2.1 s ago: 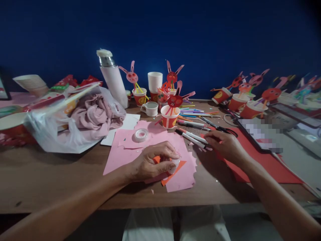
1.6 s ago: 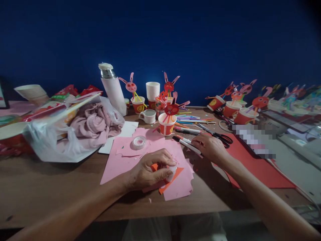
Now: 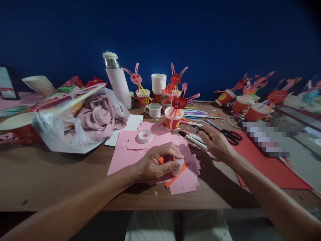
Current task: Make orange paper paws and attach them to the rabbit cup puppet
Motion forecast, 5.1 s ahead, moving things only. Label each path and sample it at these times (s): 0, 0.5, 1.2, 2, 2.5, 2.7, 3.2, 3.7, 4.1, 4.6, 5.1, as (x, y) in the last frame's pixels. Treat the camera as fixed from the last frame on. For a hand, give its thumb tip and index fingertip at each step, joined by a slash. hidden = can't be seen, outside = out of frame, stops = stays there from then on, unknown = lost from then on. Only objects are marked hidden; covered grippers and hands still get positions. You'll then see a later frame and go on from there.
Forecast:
black and clear pen: hidden hidden (234, 134) (189, 139) (173, 136) (168, 135) (166, 136) (167, 135) (178, 136) (199, 155) (208, 176)
right hand: (199, 132)/(196, 135) (209, 126)/(207, 125) (218, 131)/(219, 123) (179, 147)/(181, 155) unknown

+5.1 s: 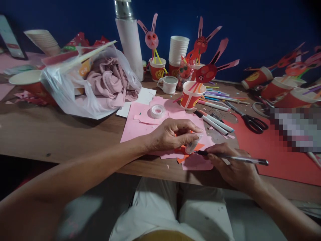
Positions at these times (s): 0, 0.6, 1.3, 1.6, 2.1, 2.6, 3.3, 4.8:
black and clear pen: (232, 158) (229, 168) (211, 174) (215, 179) (227, 174) (247, 153) (253, 176) (262, 120)
white glue stick: (192, 144) (192, 145) (193, 144) (192, 144) (192, 144) (196, 143) (197, 130) (207, 138)
left hand: (202, 140)/(204, 136) (202, 142)/(205, 139) (201, 140)/(202, 138) (202, 141)/(203, 138) (203, 140)/(203, 137) (198, 139)/(206, 134) (195, 130)/(200, 122) (209, 140)/(218, 134)
right hand: (210, 154)/(205, 153) (206, 162)/(204, 162) (196, 164)/(191, 165) (198, 167)/(192, 168) (206, 164)/(203, 165) (226, 148)/(223, 150) (230, 169)/(225, 166) (252, 121)/(246, 124)

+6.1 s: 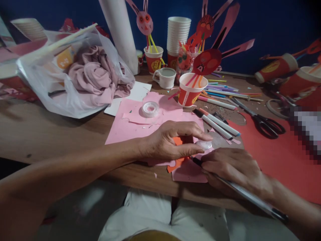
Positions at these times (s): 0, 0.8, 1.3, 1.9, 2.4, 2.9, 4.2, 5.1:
black and clear pen: hidden (249, 181) (249, 154) (237, 133) (213, 115) hidden (185, 108) (219, 118)

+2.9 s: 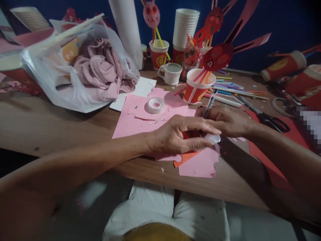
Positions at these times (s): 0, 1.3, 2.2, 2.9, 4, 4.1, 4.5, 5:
black and clear pen: hidden (192, 104) (228, 115) (253, 154) (236, 188) (238, 188) (288, 178) (265, 105)
white glue stick: (211, 139) (211, 138) (208, 142) (210, 142) (208, 142) (208, 142) (207, 141) (184, 116)
left hand: (213, 147)/(224, 138) (214, 146)/(223, 136) (217, 148)/(222, 137) (218, 148)/(221, 138) (213, 147)/(219, 140) (213, 147)/(219, 140) (212, 145)/(219, 136) (184, 109)/(189, 101)

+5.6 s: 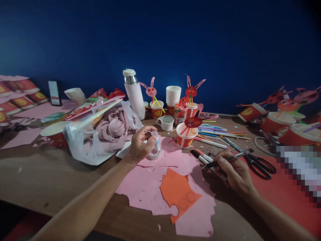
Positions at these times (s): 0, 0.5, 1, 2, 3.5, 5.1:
black and clear pen: (228, 159) (231, 157) (228, 151) (237, 140) (239, 148) (225, 143)
white glue stick: (155, 141) (152, 139) (149, 129) hidden (148, 145) (148, 145)
left hand: (156, 135)/(156, 131) (153, 126)/(153, 124) (152, 130)/(155, 125) (155, 136)/(159, 135) (204, 155)/(208, 156) (200, 147)/(202, 138)
right hand: (218, 157)/(216, 163) (221, 154)/(219, 163) (221, 150)/(218, 161) (231, 138)/(223, 143) (242, 143)/(235, 148) (226, 140)/(222, 144)

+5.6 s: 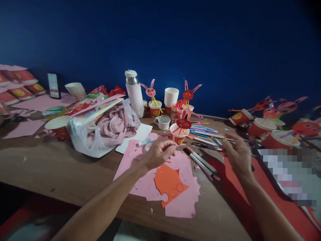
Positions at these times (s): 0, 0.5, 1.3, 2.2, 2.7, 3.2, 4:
black and clear pen: (217, 136) (206, 145) stops
orange paper piece: (170, 183) (169, 182) (189, 161) (186, 154) (188, 150) (169, 130) (163, 122)
black-handled scissors: (244, 159) (244, 159) (244, 159) (244, 159) (244, 159) (244, 159) (257, 149)
left hand: (175, 146)/(178, 150) (171, 144)/(174, 149) (175, 157)/(183, 159) (162, 135)/(176, 150) (186, 164)/(188, 160) (168, 146)/(164, 148) (165, 139)/(159, 136)
right hand: (221, 140)/(223, 136) (181, 169)/(181, 172) (199, 153)/(202, 159) (199, 155)/(201, 160) (200, 154)/(202, 160) (248, 157)/(248, 156) (246, 154)/(246, 152)

